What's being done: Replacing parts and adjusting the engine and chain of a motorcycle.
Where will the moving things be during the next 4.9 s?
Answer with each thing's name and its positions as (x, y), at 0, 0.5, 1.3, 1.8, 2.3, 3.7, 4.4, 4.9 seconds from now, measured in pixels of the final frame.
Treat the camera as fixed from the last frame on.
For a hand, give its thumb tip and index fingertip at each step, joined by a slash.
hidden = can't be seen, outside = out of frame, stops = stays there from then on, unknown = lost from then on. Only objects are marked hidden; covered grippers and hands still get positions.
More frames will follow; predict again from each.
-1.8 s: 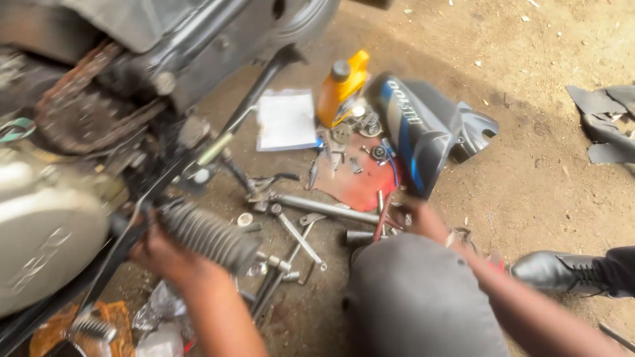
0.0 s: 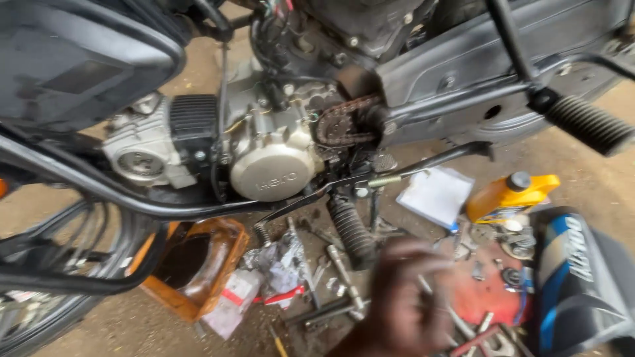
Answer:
long steel T-handle socket wrench: hidden (450, 180) (431, 193) (417, 186) (432, 183) (441, 189) (428, 185) (422, 189)
left hand: (438, 261)/(438, 247) (536, 201)/(507, 184) (427, 320)/(425, 307) (467, 210)/(455, 162) (458, 194)/(455, 195) (466, 198)/(459, 201) (455, 190)/(449, 195) (450, 190)/(447, 191)

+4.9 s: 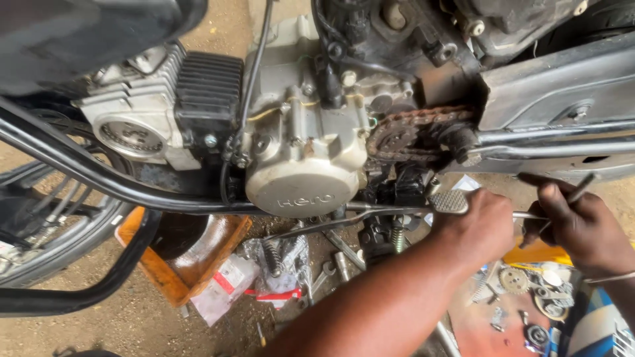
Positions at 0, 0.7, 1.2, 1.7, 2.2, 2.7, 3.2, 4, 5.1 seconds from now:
long steel T-handle socket wrench: (461, 211) (443, 213) (453, 222) (458, 220) (458, 214) (463, 215) (449, 208) (463, 212) (462, 200)
left hand: (501, 227)/(494, 225) (477, 230)/(474, 226) (492, 227)/(489, 229) (499, 236)/(493, 239) (496, 230)/(492, 230) (493, 232)/(487, 231) (496, 219)/(484, 214) (494, 214)/(488, 216) (494, 198)/(480, 181)
right hand: (549, 207)/(541, 212) (571, 210)/(569, 225) (529, 212)/(527, 207) (523, 246)/(528, 212) (518, 227)/(550, 205) (563, 216)/(559, 198) (512, 211)/(557, 207) (529, 205)/(538, 216) (539, 193)/(557, 182)

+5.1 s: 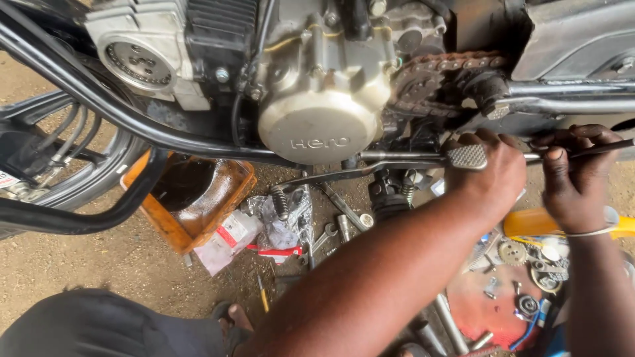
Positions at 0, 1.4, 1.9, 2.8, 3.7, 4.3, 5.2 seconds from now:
long steel T-handle socket wrench: (476, 158) (471, 156) (474, 165) (467, 162) (466, 167) (475, 162) (471, 162)
left hand: (510, 155)/(497, 137) (518, 154)/(509, 151) (506, 159)/(502, 159) (518, 161)/(512, 139) (516, 161)/(505, 147) (506, 161)/(501, 161) (518, 165)/(512, 157)
right hand: (561, 147)/(582, 136) (552, 148)/(600, 136) (552, 177)/(559, 185) (546, 142)/(590, 132) (582, 137)/(583, 131) (560, 177)/(573, 178) (553, 163)/(549, 165)

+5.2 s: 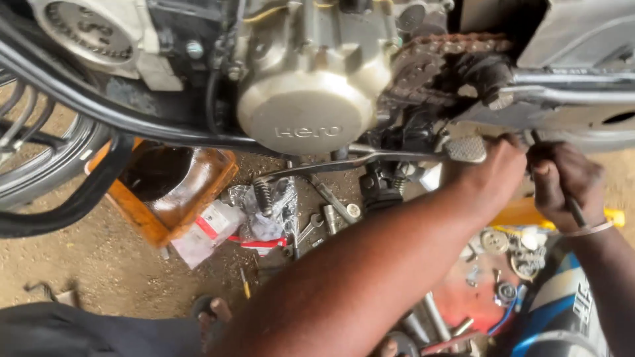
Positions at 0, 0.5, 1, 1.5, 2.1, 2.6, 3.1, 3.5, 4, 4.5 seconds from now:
long steel T-handle socket wrench: (456, 156) (457, 156) (445, 158) (444, 151) (445, 156) (448, 162) (455, 166) (446, 164) (454, 166) (457, 178)
left hand: (503, 160)/(497, 151) (505, 152)/(501, 135) (485, 148)/(483, 143) (485, 158)/(469, 146) (516, 152)/(475, 151) (495, 164)/(479, 152) (488, 175)/(477, 158) (489, 183)/(475, 152) (502, 174)/(480, 162) (506, 193)/(481, 169)
right hand: (539, 158)/(534, 161) (542, 143)/(539, 158) (531, 136)/(520, 139) (557, 165)/(598, 150) (515, 130)/(511, 116) (541, 142)/(586, 159) (551, 163)/(599, 167) (547, 155)/(591, 155) (547, 162)/(602, 170) (562, 173)/(581, 175)

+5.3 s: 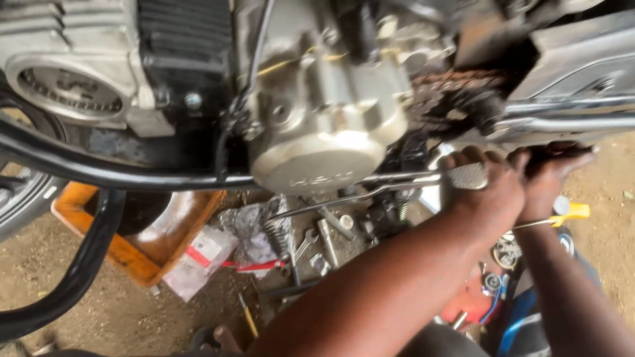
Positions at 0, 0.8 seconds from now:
long steel T-handle socket wrench: (456, 172) (469, 175)
left hand: (511, 176)/(485, 164) (521, 191)/(501, 168)
right hand: (527, 164)/(589, 154) (558, 152)/(558, 164)

